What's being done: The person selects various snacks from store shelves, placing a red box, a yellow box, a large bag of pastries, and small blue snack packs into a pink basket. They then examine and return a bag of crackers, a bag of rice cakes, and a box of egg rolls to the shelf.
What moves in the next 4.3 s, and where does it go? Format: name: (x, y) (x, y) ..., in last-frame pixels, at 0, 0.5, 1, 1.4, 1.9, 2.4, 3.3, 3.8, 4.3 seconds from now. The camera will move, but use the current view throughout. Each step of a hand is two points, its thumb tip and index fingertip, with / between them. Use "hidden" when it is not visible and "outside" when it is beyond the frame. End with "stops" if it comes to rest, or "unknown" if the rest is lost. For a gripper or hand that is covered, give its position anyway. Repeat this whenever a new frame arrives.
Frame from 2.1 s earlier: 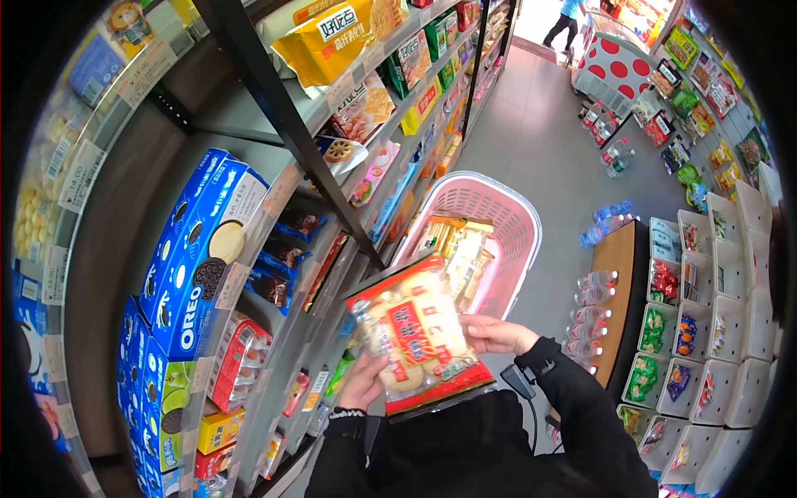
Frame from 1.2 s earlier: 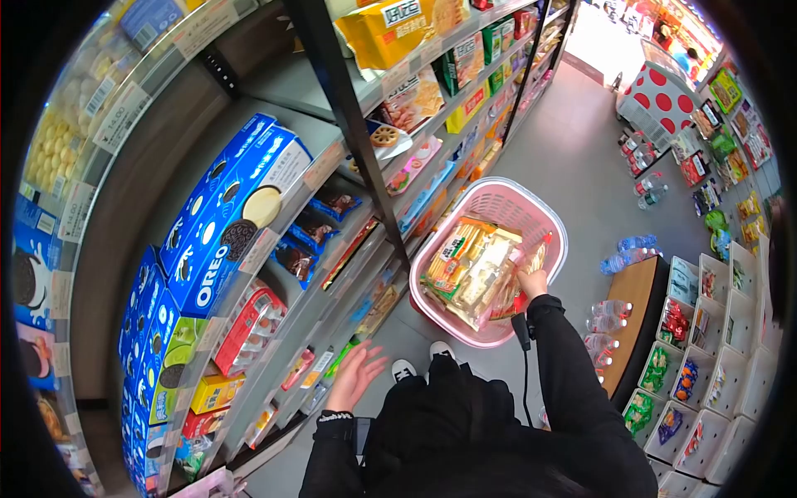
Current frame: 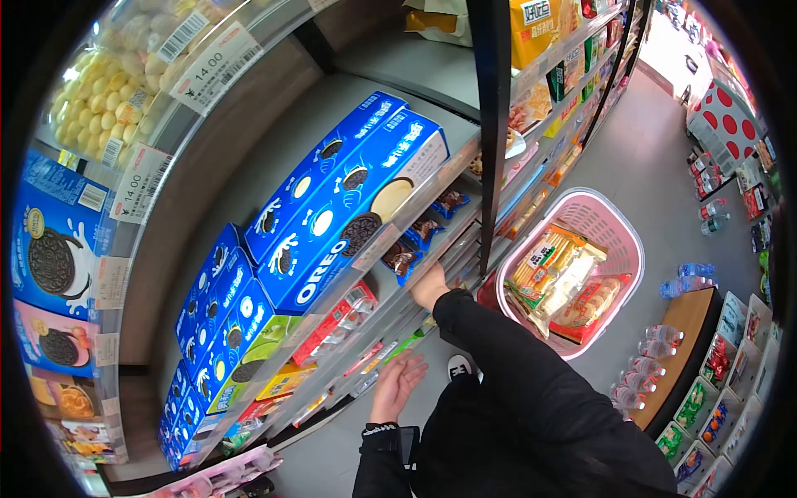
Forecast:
red bag of round rice crackers: (445, 258) (443, 267) (432, 308) (450, 348) (600, 328) (600, 300) (594, 294) (593, 305) (591, 307)
left hand: (401, 363)/(410, 352) (392, 329)/(403, 322) (399, 327)/(405, 319) (418, 371)/(417, 354) (521, 325)/(520, 314) (467, 344)/(476, 335) (400, 410)/(409, 399) (333, 456)/(340, 445) (312, 474)/(317, 464)
right hand: (402, 274)/(403, 257) (411, 295)/(408, 291) (432, 374)/(427, 369) (492, 338)/(494, 321) (633, 342)/(626, 327) (614, 300)/(612, 294) (593, 294)/(594, 285) (559, 342)/(567, 332) (438, 413)/(444, 403)

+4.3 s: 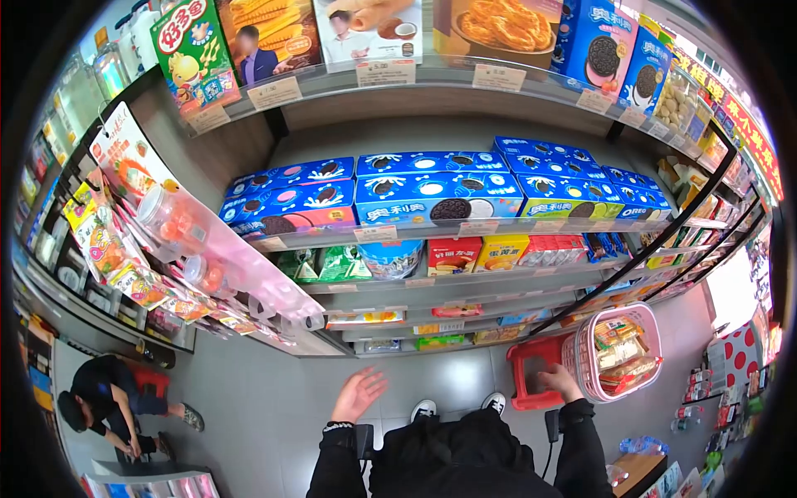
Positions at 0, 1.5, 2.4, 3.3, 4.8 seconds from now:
orange and white wafer pack: (365, 317) (364, 320) (415, 316) (381, 297) hidden
left hand: (363, 374)/(373, 369) (345, 405)/(354, 403) (384, 342)/(386, 340) (356, 326)/(355, 318) (425, 389)/(426, 385)
right hand: (541, 372)/(541, 371) (396, 315)/(397, 314) (465, 332)/(461, 335) (417, 298)/(421, 299) (479, 311)/(475, 306)

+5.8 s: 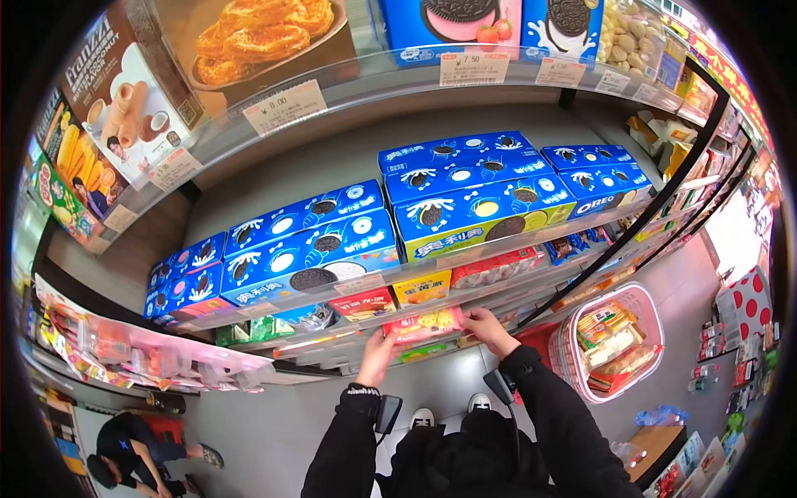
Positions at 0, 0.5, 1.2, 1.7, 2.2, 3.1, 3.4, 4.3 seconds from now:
red bag of round rice crackers: (625, 366) (625, 366) (625, 366) (633, 362) (650, 364) (539, 381) (485, 392) (497, 354)
pink wafer pack: (423, 326) (419, 318) (419, 310) stops
left hand: (397, 330)/(399, 327) (389, 315)/(388, 308) (425, 379)/(421, 364) (487, 374)/(486, 367) (534, 369)/(534, 363) (515, 395)/(514, 385) (464, 401)/(461, 392) (477, 361)/(474, 355)
right hand: (460, 320)/(459, 323) (449, 316)/(444, 305) (572, 352)/(566, 350) (624, 366)/(629, 367) (653, 379)/(653, 375) (577, 399)/(569, 390) (527, 408)/(523, 410) (546, 373)/(533, 375)

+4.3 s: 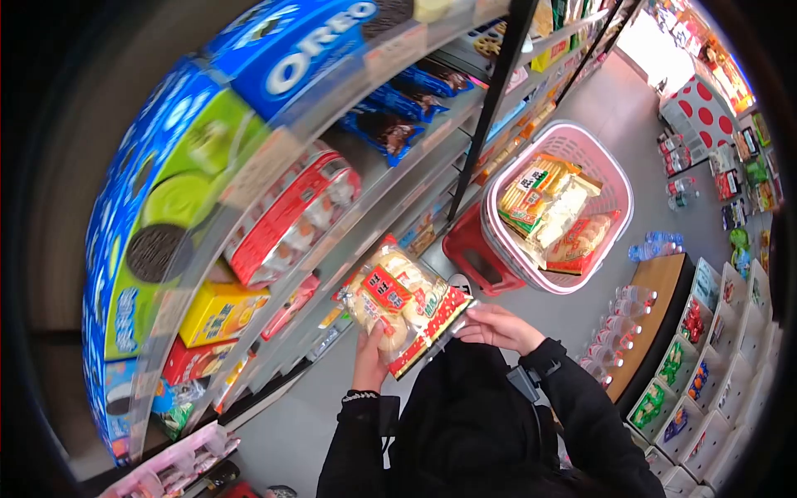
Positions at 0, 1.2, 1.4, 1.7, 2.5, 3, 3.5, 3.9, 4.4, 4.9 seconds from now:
red bag of round rice crackers: (582, 242) (582, 242) (582, 242) (582, 242) (582, 242) (580, 239) (597, 246) (590, 293) (422, 333) (394, 287)
red bag of round rice crackers: (401, 303) (419, 190) (416, 185) (411, 184) hidden hidden hidden hidden hidden (439, 184)
left hand: (380, 324)/(379, 314) (394, 212)/(391, 209) (391, 202)/(391, 201) (380, 201)/(381, 198) (424, 289)/(424, 282) (400, 358)/(403, 348) (393, 373)/(396, 362) (465, 359)/(481, 354) (392, 362)/(399, 348) (389, 297)/(392, 287)
right hand: (472, 306)/(457, 313) (425, 205)/(426, 199) (423, 200)/(427, 191) (416, 201)/(419, 192) (556, 258)/(551, 258) (581, 262)/(583, 261) (634, 264)/(629, 266) (652, 341)/(646, 348) (488, 352)/(497, 349) (468, 304)/(459, 305)

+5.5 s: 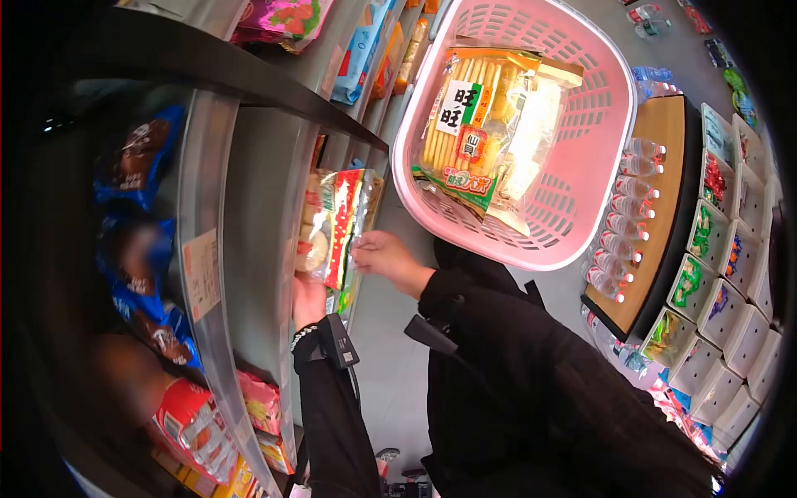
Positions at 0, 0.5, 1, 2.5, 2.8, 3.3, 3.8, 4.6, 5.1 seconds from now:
red bag of round rice crackers: (326, 227) (310, 194) (312, 186) stops
yellow and green senbei cracker bag: (471, 124) (471, 124) (471, 124) (483, 118) (562, 151) (419, 385) (328, 351) (304, 274) (309, 272)
left hand: (285, 259)/(291, 243) (285, 246)/(279, 236) (289, 254)/(286, 245) (368, 400)/(367, 384) (381, 409)/(381, 386) (413, 433)/(414, 400) (330, 374)/(329, 357) (298, 304)/(294, 299) (304, 317)/(295, 313)
right hand: (351, 253)/(352, 251) (311, 213)/(309, 209) (329, 260)/(326, 234) (493, 166)/(495, 154) (596, 237)/(582, 186) (462, 418)/(446, 389) (365, 340)/(369, 340) (318, 285)/(318, 282) (412, 309)/(408, 301)

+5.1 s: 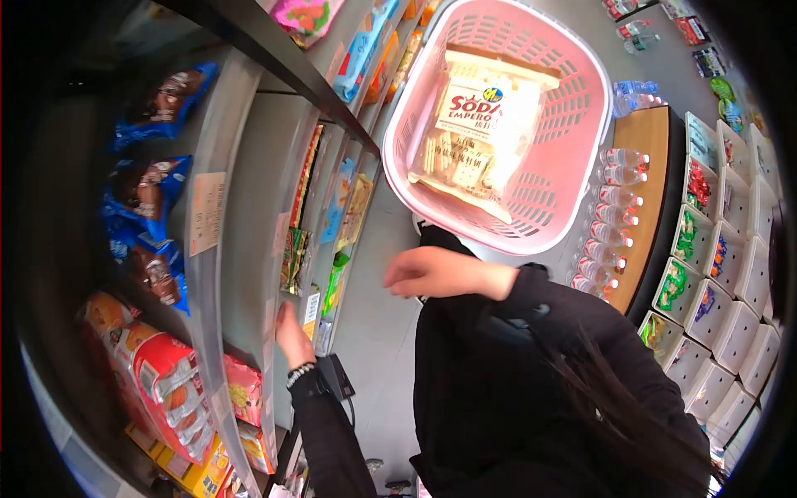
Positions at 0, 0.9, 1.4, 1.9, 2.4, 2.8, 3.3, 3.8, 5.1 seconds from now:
cream soda cracker bag: (479, 127) (486, 132) (566, 164) (397, 414) (313, 398) (302, 373) (290, 364) (283, 352) (290, 343)
left hand: (290, 303)/(281, 301) (348, 403)/(344, 388) (371, 400)/(367, 378) (407, 439)/(395, 403) (324, 411)/(324, 396) (300, 388)/(301, 373) (305, 389)/(303, 379) (288, 367)/(283, 361) (352, 377)/(353, 365)
right hand: (398, 285)/(394, 280) (490, 158)/(487, 142) (582, 206)/(579, 175) (473, 409)/(453, 370) (340, 385)/(343, 368) (339, 346)/(343, 345) (315, 339)/(313, 341) (299, 327)/(295, 326) (492, 144)/(495, 153)

